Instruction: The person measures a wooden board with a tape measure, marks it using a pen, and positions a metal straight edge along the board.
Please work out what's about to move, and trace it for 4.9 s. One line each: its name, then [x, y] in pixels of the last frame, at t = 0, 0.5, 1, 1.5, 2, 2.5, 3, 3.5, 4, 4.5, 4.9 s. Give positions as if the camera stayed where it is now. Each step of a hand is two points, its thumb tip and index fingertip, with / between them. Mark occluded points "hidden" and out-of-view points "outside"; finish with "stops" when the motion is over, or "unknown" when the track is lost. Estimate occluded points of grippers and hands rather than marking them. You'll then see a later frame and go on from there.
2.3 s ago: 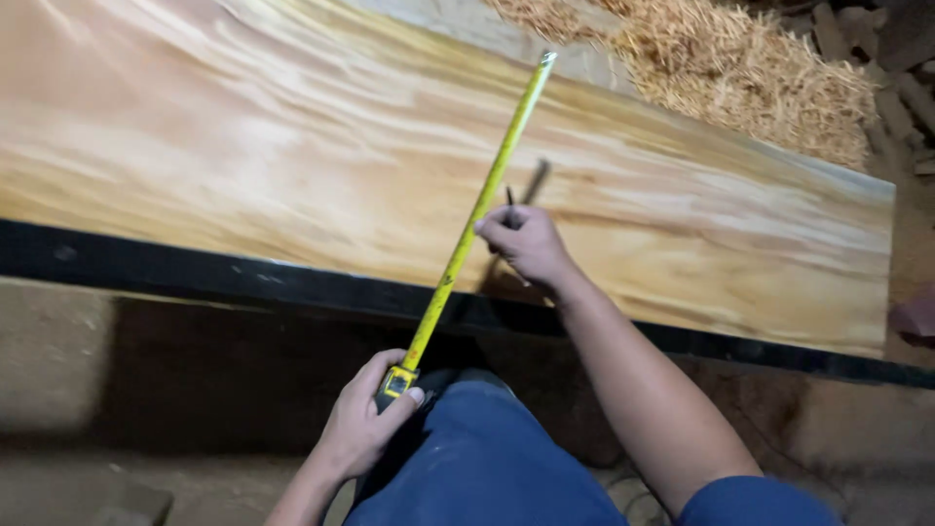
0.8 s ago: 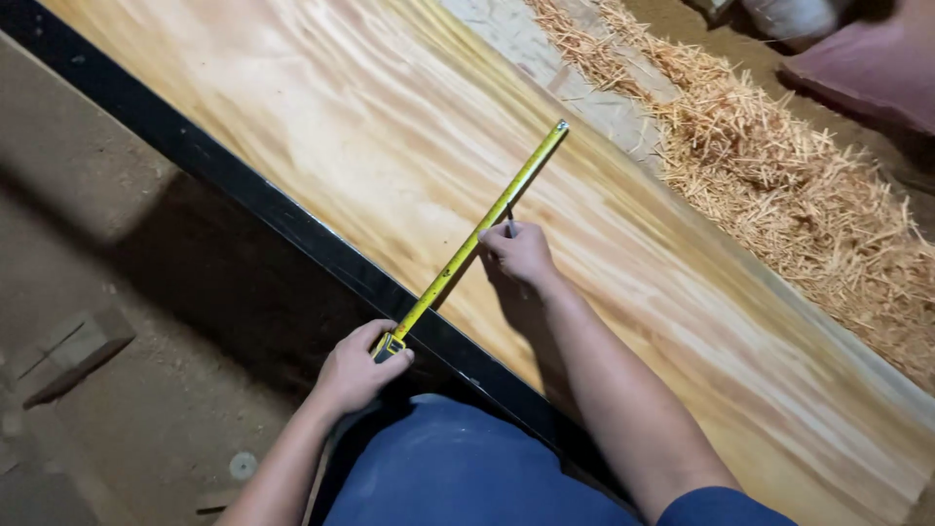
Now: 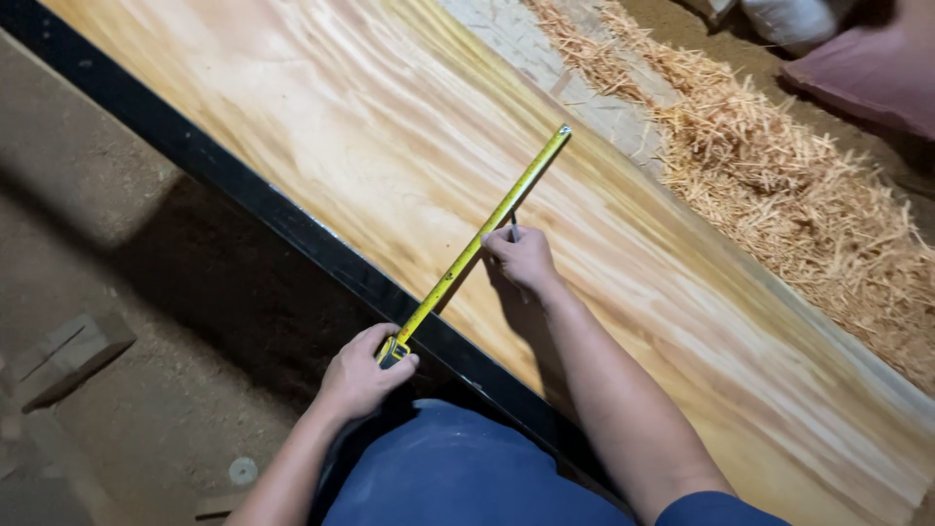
yellow and black tape measure: [392, 352] [395, 371] [533, 481] outside outside outside outside outside outside outside outside
pen: [514, 232] [521, 239] [717, 411] outside outside [836, 466] [813, 435] [844, 450] [830, 437] [837, 437] [812, 419]
left hand: [414, 360]/[394, 329] [421, 377]/[402, 344] [552, 501]/[539, 458] outside outside outside outside outside outside outside outside
right hand: [484, 234]/[488, 248] [492, 242]/[496, 254] [677, 402]/[672, 414] outside outside [807, 465]/[803, 467] [785, 435]/[782, 443] [812, 447]/[809, 453] [801, 439]/[795, 444] [806, 438]/[798, 445] [782, 423]/[773, 426]

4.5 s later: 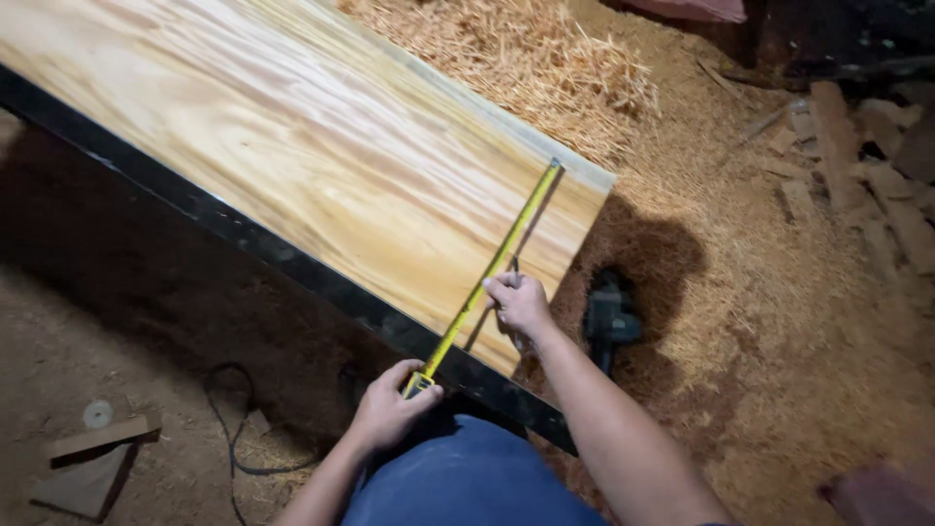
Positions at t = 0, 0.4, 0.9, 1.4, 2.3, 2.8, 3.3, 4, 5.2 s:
yellow and black tape measure: [418, 386] [417, 383] [419, 382] [413, 379] [268, 401] [224, 421] [222, 416] [220, 409] [274, 445]
pen: [516, 276] [513, 270] [514, 272] [511, 268] [538, 320] [496, 357] [462, 387] [467, 381] [503, 462]
left hand: [438, 389]/[420, 366] [437, 387]/[420, 365] [435, 392]/[420, 369] [428, 395]/[411, 369] [273, 392]/[238, 364] [242, 423]/[235, 394] unknown
right hand: [485, 279]/[485, 289] [483, 276]/[484, 283] [482, 276]/[486, 286] [481, 277]/[485, 285] [514, 327]/[525, 326] [473, 377]/[465, 384] [485, 350]/[489, 363] [496, 345]/[497, 359] [497, 460]/[498, 457]

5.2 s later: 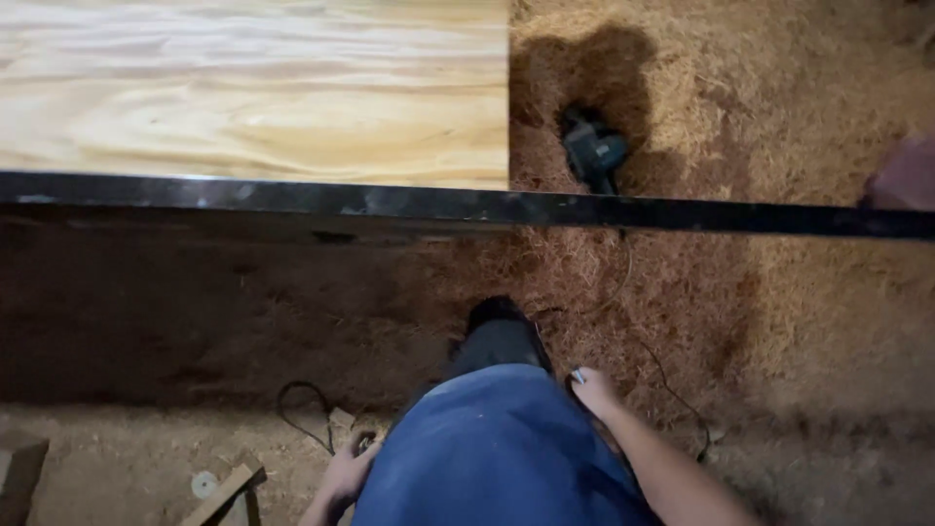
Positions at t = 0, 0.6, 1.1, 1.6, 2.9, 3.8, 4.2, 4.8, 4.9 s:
yellow and black tape measure: [362, 443] [422, 251] [437, 257] hidden [374, 448] [274, 319] [234, 168] [357, 70] [348, 72]
pen: [577, 377] [600, 327] [620, 395] [601, 373] [533, 358] [346, 312] [335, 194] [403, 83] [394, 103]
left hand: [379, 442]/[372, 433] [410, 233]/[418, 236] [427, 238]/[434, 236] [434, 387]/[412, 371] [393, 439]/[390, 432] [283, 317]/[278, 293] [265, 193]/[236, 168] [195, 256]/[168, 223] [177, 258]/[150, 215]
right hand: [570, 378]/[571, 375] [583, 335]/[585, 331] [605, 398]/[610, 397] [586, 374]/[591, 374] [516, 333]/[501, 323] [317, 360]/[314, 312] [301, 231]/[310, 189] [384, 111]/[382, 68] [372, 133]/[374, 92]

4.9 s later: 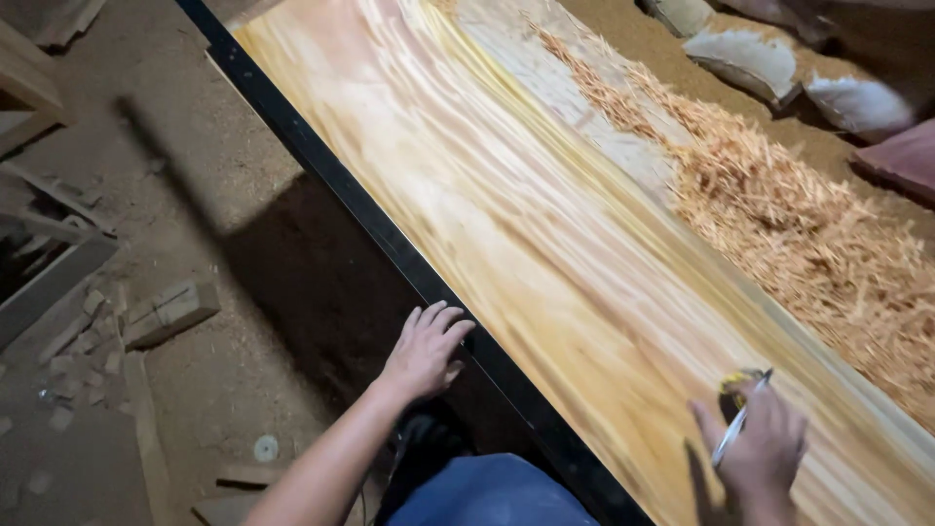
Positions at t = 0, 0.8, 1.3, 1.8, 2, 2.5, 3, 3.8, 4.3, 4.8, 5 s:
yellow and black tape measure: [741, 390] [851, 506] stops
pen: [739, 419] [581, 442] [561, 454] [542, 455] [530, 447] [405, 408] [273, 288] [175, 128] [182, 106] [211, 130] [205, 107]
long black metal straight edge: [434, 292] [382, 275] [379, 275] [372, 269] [364, 261] [331, 249] [284, 222] [254, 162] [252, 150] [270, 158] [283, 168]
left hand: [456, 368]/[470, 324] [408, 307]/[430, 300] [404, 304]/[427, 292] [400, 304]/[426, 293] [397, 309]/[423, 290] [361, 268]/[389, 267] [328, 267]/[367, 280] [325, 249]/[344, 261] [324, 244]/[342, 253] [338, 245]/[353, 253] [338, 247]/[354, 256]
right hand: [690, 412]/[726, 390] [539, 461]/[564, 431] [527, 460]/[554, 425] [512, 457]/[541, 422] [498, 441]/[530, 412] [404, 389]/[412, 380] [262, 280]/[271, 268] [164, 136]/[170, 118] [167, 115]/[178, 100] [195, 147]/[203, 130] [186, 129]/[199, 113]

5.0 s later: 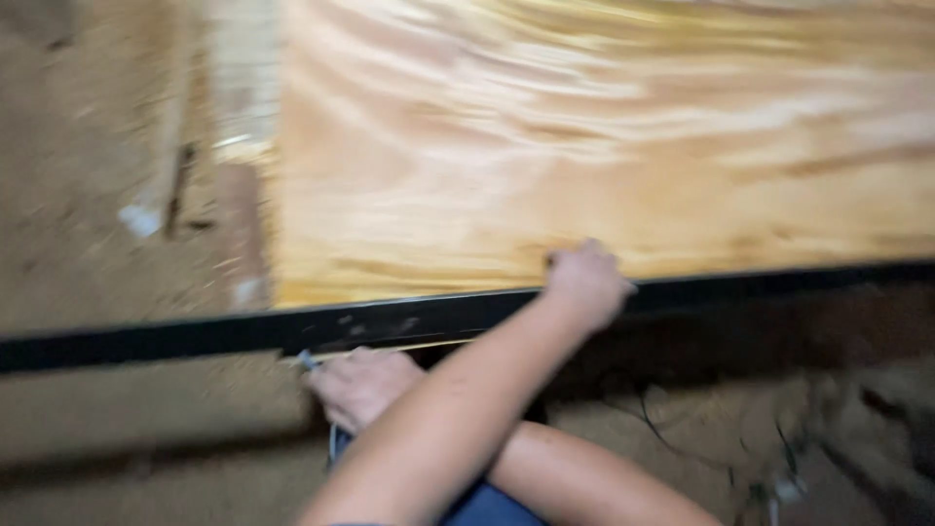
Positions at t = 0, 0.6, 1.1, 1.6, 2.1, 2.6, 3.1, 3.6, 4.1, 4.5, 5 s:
pen: [310, 364] [699, 339] [918, 306] [857, 342] outside outside outside outside outside outside outside
long black metal straight edge: [745, 286] [777, 278] [786, 276] [849, 280] [880, 254] [843, 243] outside outside [756, 257] [763, 254] [767, 247]
left hand: [620, 296]/[617, 287] [614, 284]/[645, 280] [616, 306]/[648, 281] [822, 294]/[858, 268] [874, 273]/[925, 250] [825, 258]/[857, 241] outside outside [750, 242]/[741, 237] [758, 238]/[748, 233] [757, 227]/[760, 220]
right hand: [338, 407]/[319, 376] [700, 340]/[686, 323] [927, 303]/[902, 291] [857, 339]/[846, 328] outside outside outside outside outside outside outside

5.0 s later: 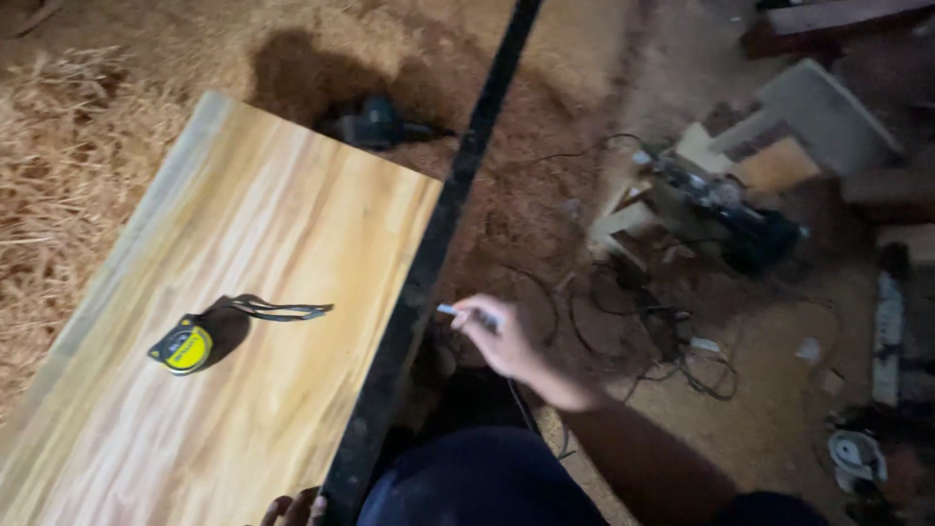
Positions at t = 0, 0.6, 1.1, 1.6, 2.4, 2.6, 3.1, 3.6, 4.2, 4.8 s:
yellow and black tape measure: [181, 348] [181, 348] [181, 348] [181, 348] [181, 348] [181, 348] [114, 360] [129, 379] outside outside
pen: [466, 314] [481, 345] [436, 317] [510, 248] [352, 231] [295, 207] [284, 238] [273, 268] [256, 465] outside
long black metal straight edge: [348, 475] [328, 500] outside [246, 505] outside outside [72, 461] [68, 445] outside outside
right hand: [463, 319]/[457, 314] [484, 353]/[486, 342] [457, 346]/[429, 317] [516, 268]/[487, 233] [376, 259]/[340, 224] [319, 245]/[289, 206] [253, 340]/[222, 285] [267, 346]/[236, 299] [263, 505]/[259, 490] outside

